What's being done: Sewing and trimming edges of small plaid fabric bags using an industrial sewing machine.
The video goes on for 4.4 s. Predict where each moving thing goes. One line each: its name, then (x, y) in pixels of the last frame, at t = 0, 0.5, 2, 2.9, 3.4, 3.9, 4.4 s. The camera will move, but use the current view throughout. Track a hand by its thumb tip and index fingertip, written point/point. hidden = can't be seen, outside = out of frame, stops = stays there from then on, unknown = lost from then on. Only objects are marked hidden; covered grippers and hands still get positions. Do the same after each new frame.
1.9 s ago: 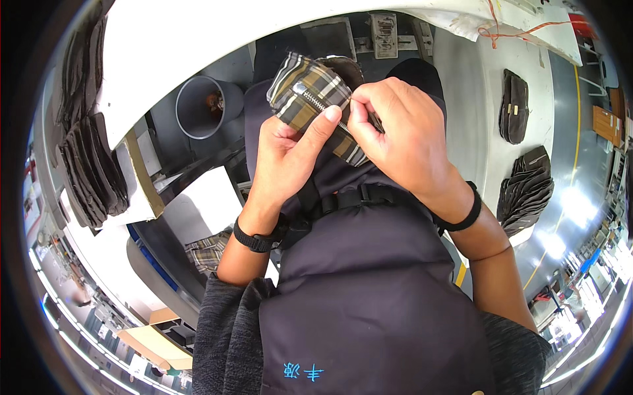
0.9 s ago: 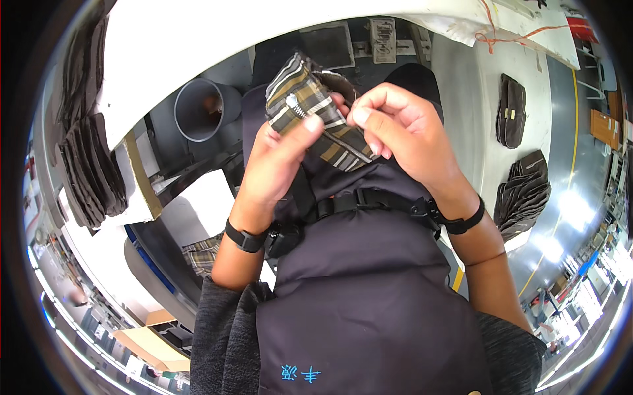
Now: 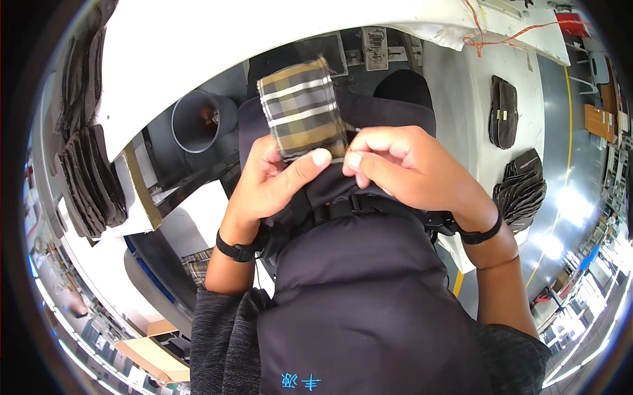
small plaid fabric zipper bag: (302, 114) (349, 138) (288, 126) (300, 131) (296, 146) (289, 143) (206, 168)
left hand: (324, 156)/(335, 136) (339, 189)/(347, 168) (245, 140)/(276, 113) (265, 141)/(299, 126) (297, 152)/(294, 117) (279, 149)/(285, 105) (252, 197)/(210, 159)
right hand: (357, 152)/(355, 170) (370, 190)/(362, 189) (352, 176)/(350, 134) (350, 156)/(339, 139) (339, 153)/(342, 142) (352, 136)/(359, 128) (388, 155)/(356, 203)

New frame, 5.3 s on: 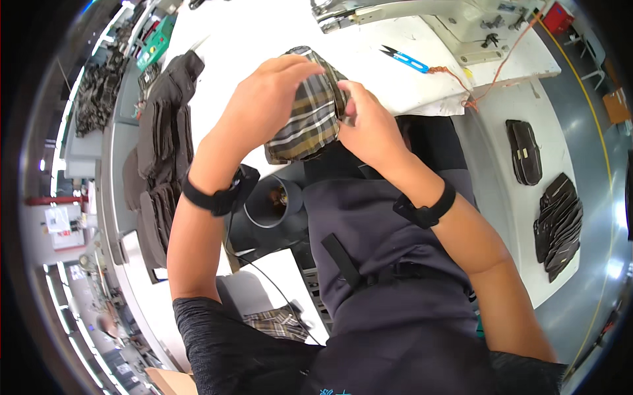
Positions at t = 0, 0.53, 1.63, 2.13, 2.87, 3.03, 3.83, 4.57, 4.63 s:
small plaid fabric zipper bag: (309, 111) (312, 115) (295, 67) (298, 65) (332, 59) (331, 60) (317, 65) (330, 38) (330, 41)
left hand: (293, 88)/(315, 72) (302, 71)/(303, 69) (282, 6)/outside (242, 18)/(245, 7) (333, 16)/(326, 11) (328, 20)/(326, 13) (294, 33)/(293, 36) (325, 44)/(320, 25) (318, 37)/(314, 26)
right hand: (344, 115)/(344, 91) (354, 89)/(346, 74) (345, 39)/(331, 31) (342, 42)/(327, 34) (339, 49)/(328, 48) (339, 52)/(327, 50) (344, 46)/(327, 39) (338, 44)/(334, 40) (340, 44)/(336, 40)

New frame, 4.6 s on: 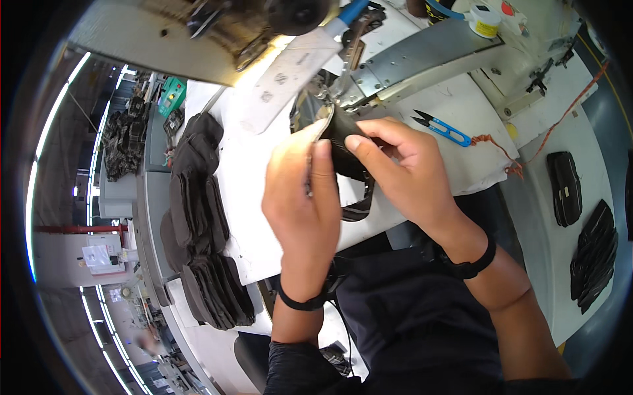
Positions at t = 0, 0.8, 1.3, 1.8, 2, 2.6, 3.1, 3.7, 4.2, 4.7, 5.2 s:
small plaid fabric zipper bag: (340, 143) (325, 166) (334, 143) (347, 150) (349, 151) (340, 140) (350, 151) (347, 155) (342, 149) (343, 150) (338, 155)
left hand: (324, 147)/(316, 129) (295, 139)/(301, 136) (343, 152)/(320, 115) (329, 135)/(318, 111) (317, 122)/(311, 111) (348, 175)/(331, 129) (337, 166)/(342, 129) (330, 155)/(338, 121) (331, 156)/(333, 119) (336, 157)/(340, 137) (330, 149)/(332, 126)
right hand: (354, 143)/(349, 133) (345, 130)/(350, 128) (364, 113)/(371, 112) (400, 117)/(402, 116) (396, 128)/(396, 131) (361, 153)/(350, 125) (361, 153)/(345, 136) (354, 150)/(337, 132) (349, 149)/(337, 129) (361, 164)/(356, 142) (356, 153)/(347, 136)

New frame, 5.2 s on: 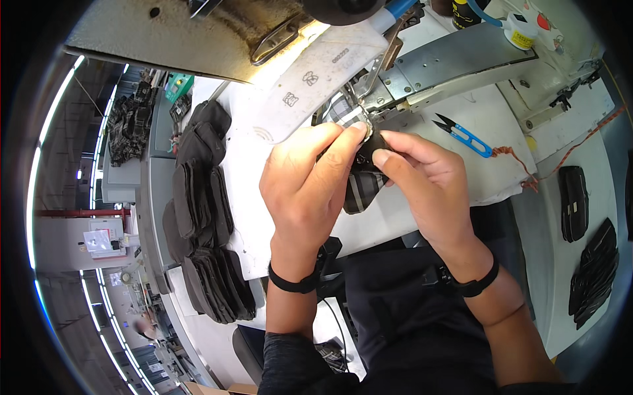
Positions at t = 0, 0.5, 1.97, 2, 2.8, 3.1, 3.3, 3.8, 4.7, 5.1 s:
small plaid fabric zipper bag: (360, 158) (353, 145) (354, 153) (355, 155) (346, 155) (343, 156) (341, 153) (344, 156) (360, 163) (353, 149)
left hand: (351, 150)/(356, 127) (341, 137)/(348, 119) (332, 133)/(336, 111) (333, 134)/(337, 111) (323, 133)/(339, 115) (325, 134)/(344, 113) (323, 134)/(343, 114) (331, 129)/(345, 110) (350, 124)/(349, 114) (336, 138)/(336, 115)
right hand: (379, 158)/(370, 137) (368, 142)/(366, 126) (402, 105)/(414, 104) (420, 97)/(429, 99) (359, 140)/(361, 130) (360, 143)/(356, 127) (363, 141)/(356, 125) (368, 132)/(361, 121) (371, 132)/(363, 136) (364, 137)/(367, 137)

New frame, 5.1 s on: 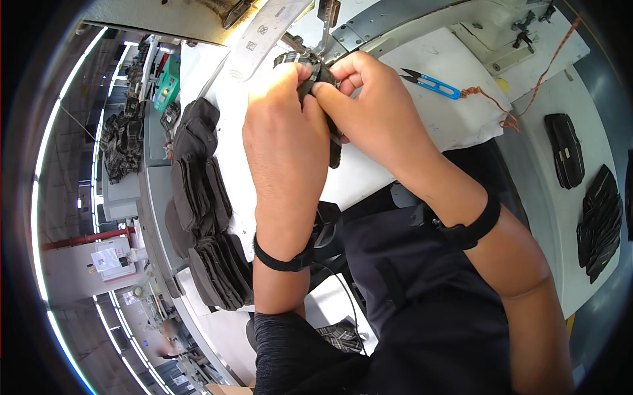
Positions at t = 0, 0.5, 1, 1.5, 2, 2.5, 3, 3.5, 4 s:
small plaid fabric zipper bag: (321, 104) (324, 98) (320, 107) (331, 107) (335, 108) (322, 112) (314, 107) (302, 107) (311, 122)
left hand: (304, 95)/(303, 78) (306, 99)/(301, 100) (310, 94)/(311, 86) (317, 82)/(313, 77) (319, 81)/(313, 74) (311, 83)/(304, 75) (289, 138)/(284, 118) (335, 154)/(337, 131) (243, 148)/(232, 134)
right hand: (329, 91)/(334, 94) (332, 104)/(329, 106) (333, 101)/(349, 121) (335, 93)/(347, 113) (335, 97)/(343, 107) (336, 97)/(341, 109) (335, 95)/(340, 118) (345, 112)/(349, 100) (340, 111)/(349, 131)

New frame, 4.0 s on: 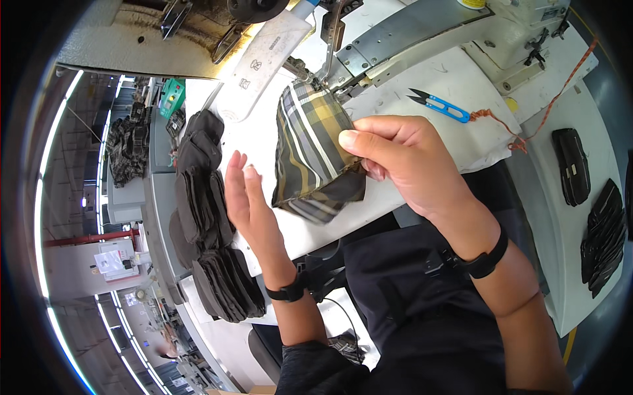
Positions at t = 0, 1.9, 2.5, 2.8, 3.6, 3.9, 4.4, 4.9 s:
small plaid fabric zipper bag: (316, 150) (324, 138) (343, 143) (338, 160) (338, 160) (338, 159) (328, 158) (320, 160)
left hand: (247, 170)/(237, 154) (293, 172)/(271, 153) (334, 117)/(308, 103) (327, 104)/(312, 112) (330, 98)/(303, 107) (318, 117)/(304, 107) (305, 110)/(302, 100) (305, 106)/(301, 104)
right hand: (346, 139)/(356, 160) (357, 122)/(348, 115) (342, 107)/(333, 125) (327, 127)/(327, 133) (336, 115)/(326, 126) (333, 117)/(324, 131) (325, 118)/(329, 122) (324, 115)/(330, 122)

